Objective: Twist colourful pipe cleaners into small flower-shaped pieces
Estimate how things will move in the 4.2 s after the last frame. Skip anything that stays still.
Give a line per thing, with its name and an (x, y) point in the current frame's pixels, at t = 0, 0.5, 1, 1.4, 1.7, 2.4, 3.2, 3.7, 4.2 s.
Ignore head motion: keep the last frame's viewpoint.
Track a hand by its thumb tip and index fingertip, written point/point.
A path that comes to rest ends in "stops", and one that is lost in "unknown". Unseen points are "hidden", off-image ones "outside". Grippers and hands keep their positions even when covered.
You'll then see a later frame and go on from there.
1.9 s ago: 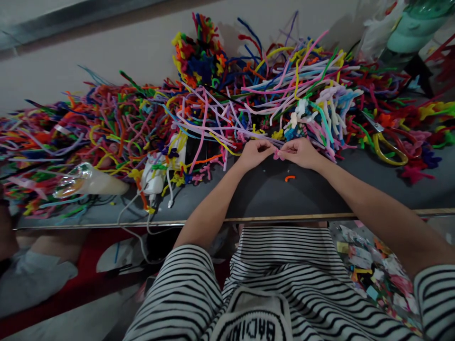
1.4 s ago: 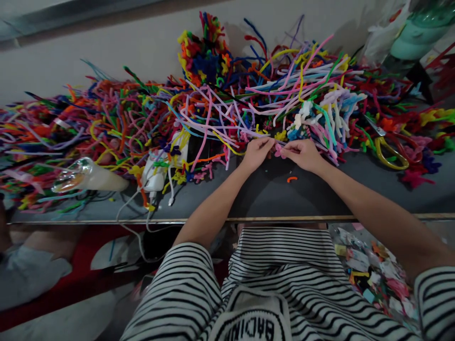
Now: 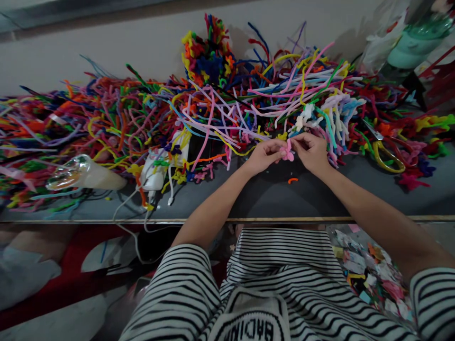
pink pipe cleaner flower: (287, 152) (285, 146) (285, 140) (285, 151) (286, 152) (285, 151) (282, 149) (282, 145) (285, 145)
left hand: (290, 153)/(288, 150) (284, 145)/(285, 137) (279, 140)/(282, 136) (278, 147)/(286, 145) (277, 150)/(285, 148) (280, 152)/(276, 154) (284, 144)/(281, 153) (275, 133)/(280, 141) (282, 144)/(286, 141)
right hand: (289, 140)/(288, 144) (288, 142)/(283, 150) (284, 141)/(287, 146) (281, 150)/(286, 155) (282, 152)/(285, 157) (285, 154)/(285, 155) (282, 151)/(284, 154) (282, 144)/(283, 149) (284, 141)/(287, 151)

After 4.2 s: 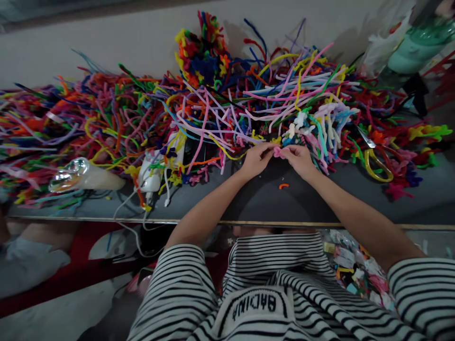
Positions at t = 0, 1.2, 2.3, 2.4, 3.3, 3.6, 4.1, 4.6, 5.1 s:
left hand: (275, 150)/(279, 146) (268, 154)/(275, 152) (274, 150)/(274, 152) (274, 149)/(273, 152) (265, 144)/(260, 138) (255, 139)/(248, 143) (264, 143)/(254, 131) (266, 146)/(255, 136) (266, 147)/(254, 138)

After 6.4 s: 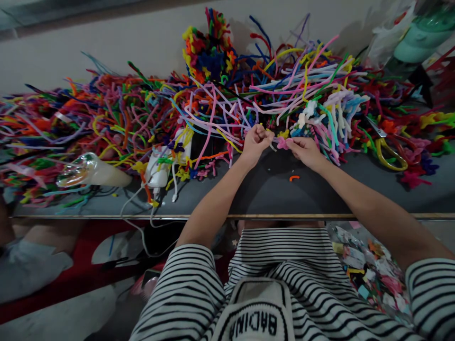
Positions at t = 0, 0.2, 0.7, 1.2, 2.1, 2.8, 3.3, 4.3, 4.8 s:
pink pipe cleaner flower: (282, 143) (282, 143) (283, 144) (283, 144) (283, 145) (283, 144) (281, 144) (280, 138) (289, 151)
left hand: (277, 136)/(258, 134) (276, 136)/(258, 134) (276, 136)/(258, 134) (281, 140)/(261, 137) (283, 143)/(262, 139) (281, 141)/(262, 138) (277, 136)/(269, 133) (280, 136)/(277, 137) (290, 155)/(293, 151)
right hand: (285, 140)/(285, 149) (286, 141)/(284, 150) (285, 140)/(286, 151) (285, 141)/(286, 152) (285, 141)/(285, 151) (285, 141)/(285, 151) (285, 142)/(286, 152) (290, 139)/(285, 142) (297, 137)/(292, 136)

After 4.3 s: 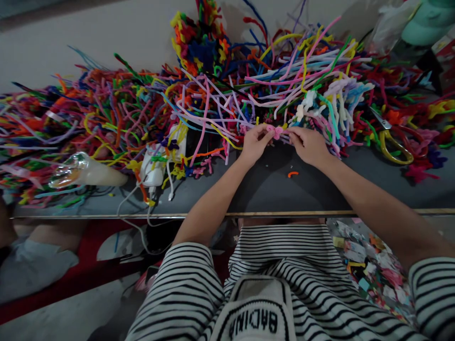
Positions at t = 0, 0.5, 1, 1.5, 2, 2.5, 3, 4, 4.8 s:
pink pipe cleaner flower: (277, 133) (286, 146) (306, 115) (297, 114) (293, 116) (288, 120) stops
left hand: (277, 130)/(275, 131) (287, 150)/(291, 145) (274, 127)/(277, 124) (278, 134)/(275, 133) (279, 137)/(274, 136) (280, 140)/(275, 137) (281, 143)/(274, 139) (276, 147)/(268, 141) (277, 145)/(265, 138)
right hand: (288, 133)/(283, 136) (295, 131)/(290, 130) (305, 120)/(289, 117) (298, 123)/(286, 126) (296, 124)/(286, 130) (290, 127)/(288, 136) stops

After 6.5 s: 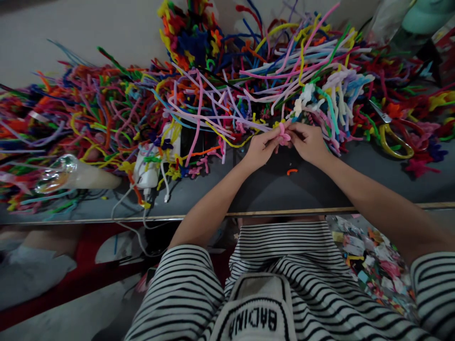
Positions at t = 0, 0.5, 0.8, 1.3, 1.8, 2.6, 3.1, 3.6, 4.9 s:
left hand: (285, 139)/(291, 129) (281, 133)/(277, 124) (279, 131)/(279, 130) (281, 134)/(278, 124) (280, 132)/(278, 131) (272, 125)/(276, 125) (275, 137)/(278, 134) (278, 136)/(275, 144) (275, 130)/(278, 130)
right hand: (282, 132)/(281, 136) (285, 128)/(283, 133) (285, 129)/(279, 130) (288, 137)/(275, 134) (284, 139)/(279, 144) (278, 132)/(282, 141) (278, 137)/(285, 146) (279, 141)/(286, 145) (284, 133)/(293, 141)

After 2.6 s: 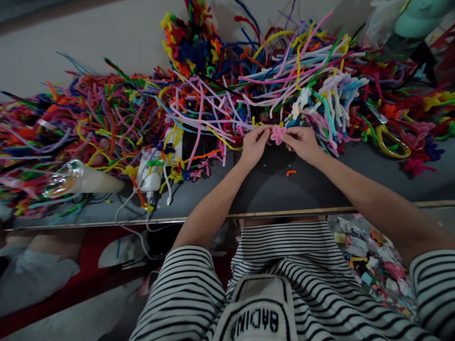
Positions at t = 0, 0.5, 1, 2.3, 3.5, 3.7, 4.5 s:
left hand: (271, 128)/(275, 128) (274, 139)/(277, 136) (277, 138)/(274, 146) (274, 133)/(277, 132) (278, 132)/(277, 139) (280, 135)/(278, 137) (278, 135)/(275, 133)
right hand: (276, 134)/(281, 143) (277, 139)/(284, 147) (278, 143)/(285, 147) (282, 135)/(292, 143) (280, 138)/(288, 144) (279, 137)/(283, 144) (275, 133)/(278, 135)

